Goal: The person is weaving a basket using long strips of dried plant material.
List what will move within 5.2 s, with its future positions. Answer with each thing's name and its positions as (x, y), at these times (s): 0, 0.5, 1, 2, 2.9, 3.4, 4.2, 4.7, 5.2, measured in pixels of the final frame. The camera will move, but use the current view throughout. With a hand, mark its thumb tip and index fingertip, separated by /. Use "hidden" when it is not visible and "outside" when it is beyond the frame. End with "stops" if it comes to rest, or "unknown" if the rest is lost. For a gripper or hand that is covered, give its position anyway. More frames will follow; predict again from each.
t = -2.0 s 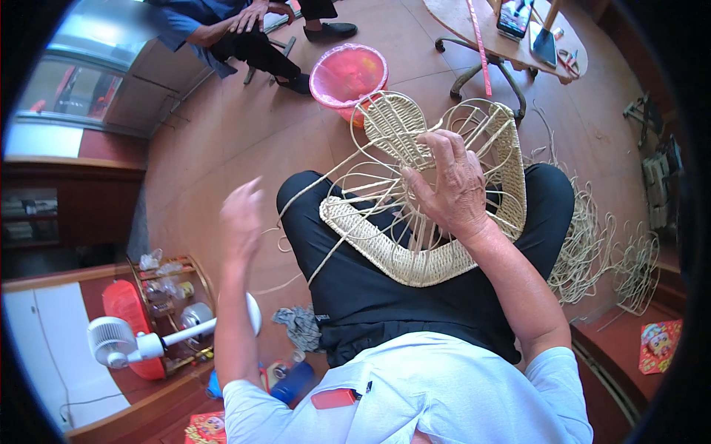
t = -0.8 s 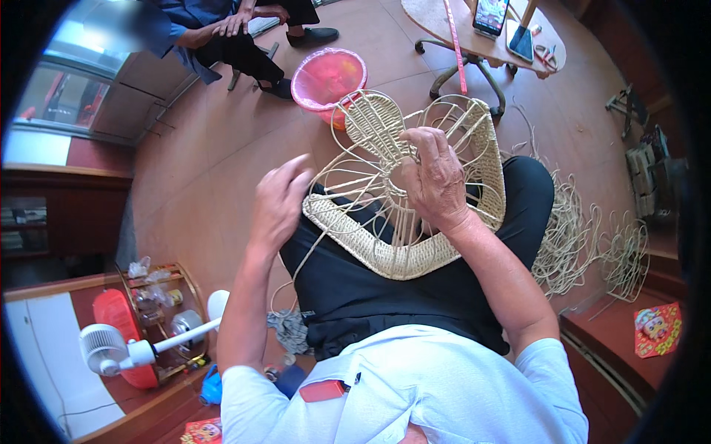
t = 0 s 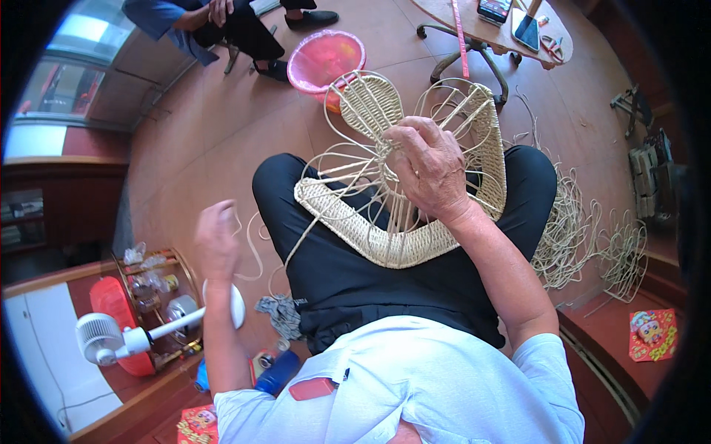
partly woven basket: (396, 183) (393, 183) (392, 184) (395, 184) (396, 184) (398, 188) (399, 181) (393, 176) (371, 128)
long weaving strand: (251, 239) (296, 262) (258, 236) (269, 210) (254, 198) (255, 196) (249, 221) (263, 207) hidden
left hand: (227, 213)/(229, 203) (383, 221)/(382, 214) (314, 171)/(313, 168) (346, 199)/(347, 188) (346, 220)/(350, 212) (368, 224)/(366, 220) (444, 260)/(440, 258) (417, 265)/(421, 258) (305, 199)/(293, 190)
right hand: (405, 155)/(392, 134) (394, 160)/(387, 132) (380, 162)/(383, 119) (381, 159)/(383, 118) (383, 182)/(374, 123) (396, 169)/(379, 127) (403, 170)/(374, 144) (377, 150)/(351, 132) (388, 83)/(382, 50)

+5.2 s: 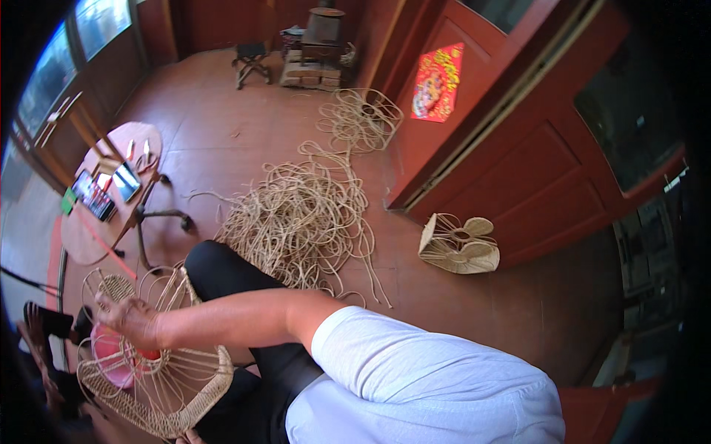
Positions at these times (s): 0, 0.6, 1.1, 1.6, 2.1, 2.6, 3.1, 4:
partly woven basket: (153, 361) (171, 357) (181, 359) (178, 355) (170, 366) (171, 358) stops
long weaving strand: hidden hidden outside (188, 434) (198, 436) (135, 421) (117, 406) (123, 412)
left hand: (186, 429)/(184, 431) (151, 417)/(143, 417) (163, 416)/(154, 410) (203, 424)/(195, 419) (214, 430)/(204, 425) outside/(130, 443) (140, 394)/(132, 383) (161, 387)/(148, 378)
right hand: (129, 329)/(106, 319) (174, 332)/(150, 301) (200, 344)/(176, 299) (192, 336)/(162, 302) (174, 347)/(149, 351) (178, 347)/(152, 358) stops

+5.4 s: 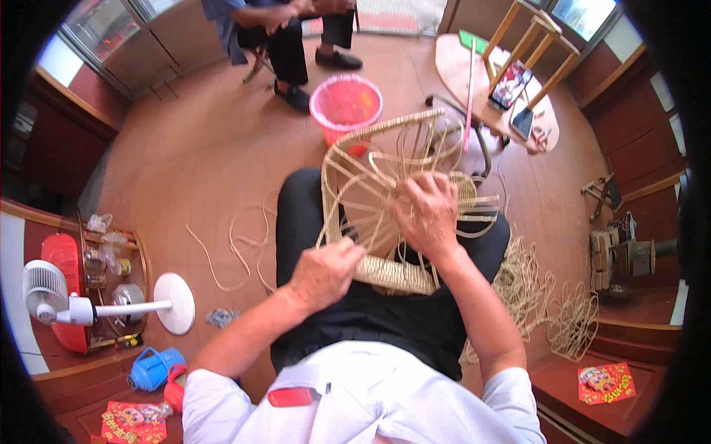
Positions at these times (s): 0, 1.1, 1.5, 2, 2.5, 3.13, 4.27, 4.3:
long weaving strand: (330, 222) (359, 171) (354, 185) (347, 227) (331, 212) (326, 219) (355, 204) (355, 204)
left hand: (353, 262)/(360, 255) (351, 207)/(350, 200) (361, 244)/(362, 240) (375, 266)/(374, 264) (332, 236)/(335, 229) (355, 254)/(359, 243) (412, 253)/(409, 250) (414, 253)/(411, 249)
right hand: (392, 203)/(401, 192) (389, 200)/(399, 176) (390, 203)/(400, 175) (386, 225)/(397, 169) (390, 215)/(391, 162) (392, 220)/(395, 168) stops

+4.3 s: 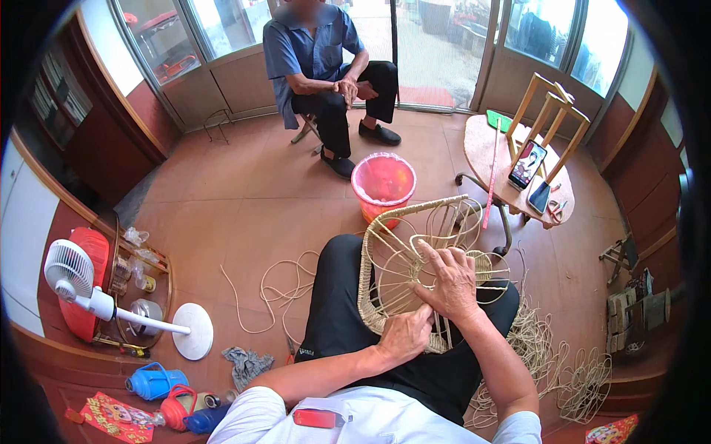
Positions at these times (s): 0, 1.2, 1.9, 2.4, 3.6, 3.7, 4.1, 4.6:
partly woven basket: (422, 270) (420, 273) (423, 268) (422, 268) (427, 261) (415, 269) (426, 271) (426, 285)
long weaving strand: (383, 272) (398, 295) (405, 291) (420, 328) (352, 284) (339, 296) (371, 273) (318, 279)
left hand: (431, 319)/(429, 316) (423, 349)/(429, 342) (427, 362)/(439, 352) (419, 368)/(431, 366) (324, 296)/(333, 286) (316, 301)/(323, 292) (360, 277)/(362, 264) (384, 283)/(382, 272)
right hand: (415, 288)/(423, 241) (425, 271)/(420, 253) (429, 271)/(425, 255) (425, 267)/(424, 255) (431, 264)/(434, 256) (424, 275)/(428, 268) (438, 271)/(443, 265) (438, 286)/(443, 282)

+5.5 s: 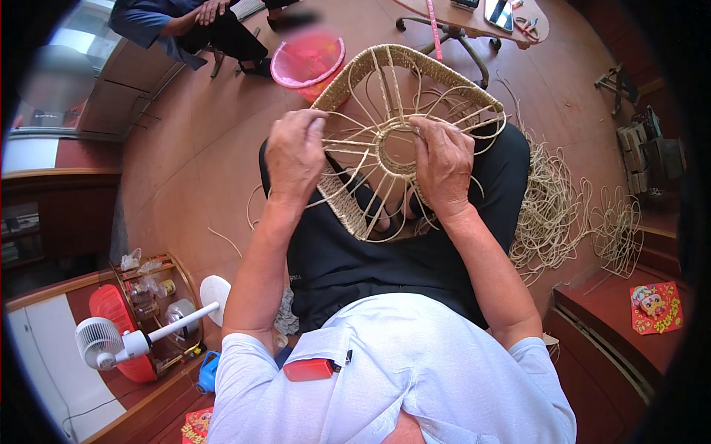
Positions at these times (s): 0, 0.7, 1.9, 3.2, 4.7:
long weaving strand: (339, 117) (330, 147) (246, 168) (248, 212) (293, 168)
left hand: (320, 119)/(319, 114) (309, 153)/(307, 150) (349, 135)/(343, 127) (305, 162)/(291, 158) (283, 158)/(277, 146)
right hand: (419, 137)/(414, 121) (418, 145)/(409, 127) (418, 151)/(406, 112) (416, 153)/(409, 103) (417, 151)/(408, 105)

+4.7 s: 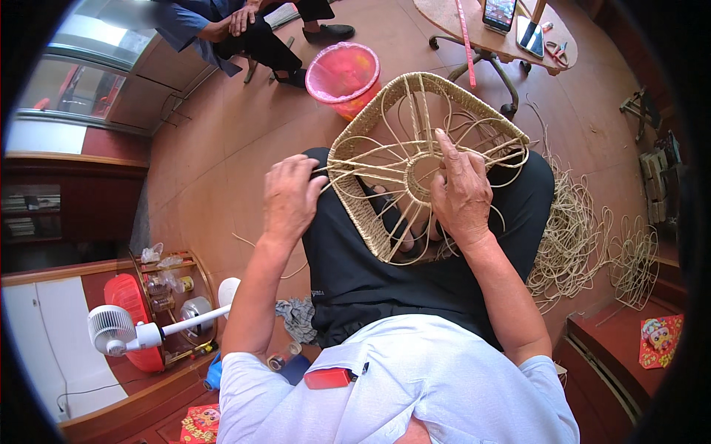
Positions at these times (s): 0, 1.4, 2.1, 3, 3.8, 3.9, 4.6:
long weaving strand: (324, 183) (325, 216) (247, 206) (345, 166) (253, 192) (250, 192) (309, 142)
left hand: (316, 173)/(310, 160) (332, 172)/(325, 167) (183, 229)/(181, 230) (338, 177)/(330, 175) (191, 216)/(190, 223) (188, 214)/(187, 222) (333, 170)/(328, 165)

